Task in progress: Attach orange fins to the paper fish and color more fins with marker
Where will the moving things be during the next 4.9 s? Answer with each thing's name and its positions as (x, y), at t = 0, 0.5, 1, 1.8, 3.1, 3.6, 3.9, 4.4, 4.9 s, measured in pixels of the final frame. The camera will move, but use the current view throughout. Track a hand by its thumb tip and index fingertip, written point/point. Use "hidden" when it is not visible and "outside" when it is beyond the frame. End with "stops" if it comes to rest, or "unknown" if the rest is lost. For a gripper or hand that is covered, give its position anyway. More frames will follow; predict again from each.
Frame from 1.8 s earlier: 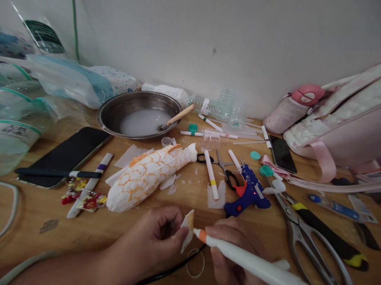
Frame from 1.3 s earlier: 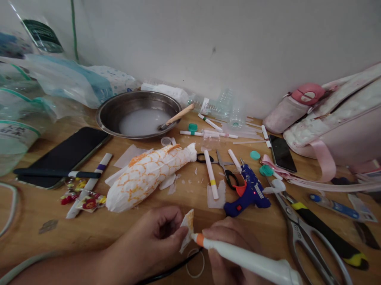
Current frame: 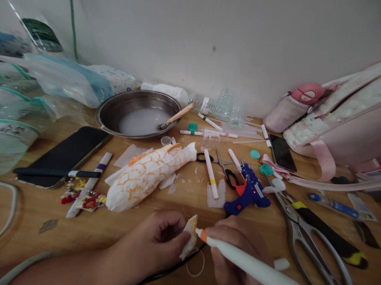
white marker with orange band: (244, 260) (239, 259) (226, 262) (222, 264) (227, 263) (228, 264) (225, 266) (227, 263) (229, 262)
left hand: (196, 237)/(177, 245) (193, 243)/(185, 241) (194, 236)/(179, 240) (191, 238)/(179, 241) (192, 243)/(178, 245) (192, 242)/(179, 246) (192, 243)/(179, 245) (189, 243)/(180, 247) (187, 241)/(179, 246)
right hand: (217, 243)/(206, 238) (216, 247)/(207, 236) (214, 245)/(205, 236) (211, 252)/(202, 241) (212, 248)/(203, 237) (209, 253)/(200, 240) (207, 254)/(199, 239) (207, 252)/(200, 234) (208, 250)/(200, 233)

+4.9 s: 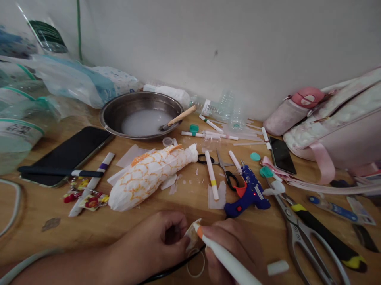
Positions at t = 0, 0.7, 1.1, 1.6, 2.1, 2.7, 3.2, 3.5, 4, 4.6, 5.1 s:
small orange and white paper fin: (193, 236) (192, 234) (192, 234) (191, 233) (192, 228) (192, 229) (190, 235) (189, 237) (190, 237) (192, 230) (192, 231)
white marker with orange band: (230, 262) (222, 266) (236, 261) (217, 266) (224, 264) (219, 265) (219, 271) (230, 270) (236, 266) (234, 268) (225, 266)
left hand: (188, 241)/(180, 247) (189, 244)/(181, 247) (190, 240)/(178, 244) (191, 242)/(180, 245) (196, 235)/(185, 240) (194, 225)/(184, 240) (195, 223)/(177, 241) (194, 228)/(177, 243) (191, 230)/(178, 247) (189, 232)/(178, 239) (190, 236)/(180, 242)
right hand: (209, 250)/(201, 234) (209, 251)/(200, 237) (213, 245)/(207, 231) (209, 250)/(200, 236) (209, 254)/(200, 238) (209, 249)/(198, 240) (208, 257)/(197, 251) (211, 250)/(198, 250) (206, 252)/(198, 249) (209, 251)/(199, 251) (209, 247)/(198, 243)

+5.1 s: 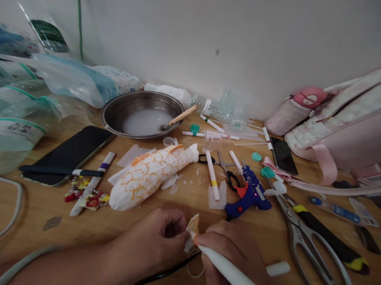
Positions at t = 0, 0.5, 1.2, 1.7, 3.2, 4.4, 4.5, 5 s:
small orange and white paper fin: (192, 231) (193, 230) (191, 221) (193, 218) (192, 221) stops
white marker with orange band: (226, 267) (238, 263) (241, 263) (233, 263) (242, 262) (241, 264) (236, 267) (234, 266)
left hand: (190, 236)/(180, 242) (190, 236)/(178, 241) (194, 224)/(181, 233) (196, 220)/(181, 233) (192, 224)/(181, 235) (196, 224)/(181, 235) stops

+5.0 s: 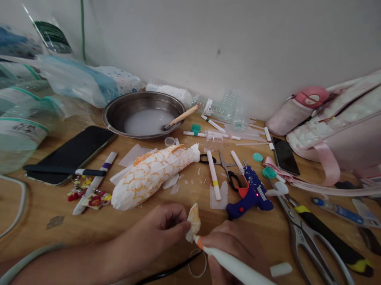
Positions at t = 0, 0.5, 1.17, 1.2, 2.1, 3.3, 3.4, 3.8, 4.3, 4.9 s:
small orange and white paper fin: (193, 222) (198, 226) (199, 239) (199, 241) (194, 228) (196, 236) (195, 233) (191, 220) stops
white marker with orange band: (235, 266) (248, 239) (233, 248) (232, 246) (234, 241) (240, 238) (241, 241) (258, 261) (244, 270) (236, 271)
left hand: (196, 224)/(182, 236) (193, 227)/(185, 242) (191, 234)/(194, 240) (189, 232)/(194, 241) (201, 222)/(191, 237) (202, 232)/(198, 239) (203, 226)/(195, 236) (200, 211)/(191, 227) (198, 217)/(190, 229) (200, 215)/(191, 228)
right hand: (213, 247)/(201, 243) (229, 221)/(222, 212) (213, 240)/(218, 243) (212, 240)/(217, 241) (211, 235)/(217, 231) (204, 237)/(216, 225) (214, 221)/(214, 215) (222, 249)/(210, 232) (213, 251)/(205, 243) (215, 263)/(203, 245)

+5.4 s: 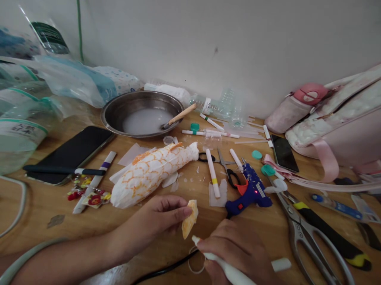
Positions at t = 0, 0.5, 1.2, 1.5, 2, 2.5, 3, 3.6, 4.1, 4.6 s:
small orange and white paper fin: (190, 219) (190, 219) (190, 218) (190, 219) (190, 220) (190, 222) (190, 231) (189, 227) (187, 233) (186, 236)
white marker with orange band: (227, 269) (225, 268) (214, 272) (224, 271) (228, 264) (230, 264) (226, 272) (223, 269) (231, 266) (231, 264)
left hand: (199, 210)/(190, 222) (197, 210)/(190, 223) (197, 208)/(190, 222) (199, 210)/(189, 224) (200, 211)/(190, 224) (200, 214)/(190, 228) (197, 222)/(185, 237) (198, 218)/(184, 232) (197, 224)/(185, 236) (195, 226)/(184, 238)
right hand: (207, 260)/(198, 249) (210, 260)/(199, 245) (200, 274)/(194, 258) (208, 263)/(200, 251) (211, 258)/(200, 241) (214, 257)/(203, 243) (208, 260)/(201, 252) (203, 259)/(197, 248) (212, 256)/(202, 245) (212, 254)/(201, 246)

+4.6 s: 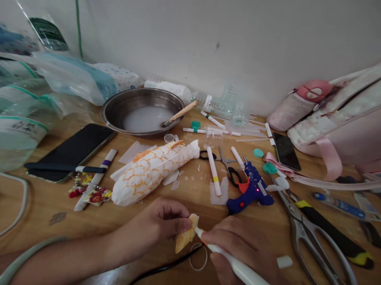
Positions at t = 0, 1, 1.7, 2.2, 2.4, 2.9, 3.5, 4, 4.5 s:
small orange and white paper fin: (187, 234) (187, 234) (185, 240) (185, 240) (185, 240) (185, 240) (187, 240) (192, 239) (193, 237)
white marker with orange band: (233, 263) (234, 265) (236, 259) (242, 260) (246, 264) (247, 268) (242, 266) (241, 267) (235, 268)
left hand: (197, 225)/(186, 236) (195, 225)/(186, 236) (195, 230)/(186, 238) (195, 230)/(185, 238) (195, 230)/(183, 240) (195, 231)/(185, 239) (196, 230)/(185, 240) (197, 233)/(188, 248) (201, 229)/(185, 248)
right hand: (214, 252)/(203, 245) (214, 247)/(204, 249) (215, 246)/(205, 239) (219, 249)/(207, 239) (225, 236)/(213, 243) (223, 237)/(213, 252) (218, 244)/(208, 245) (214, 244)/(206, 250) (220, 246)/(210, 257)

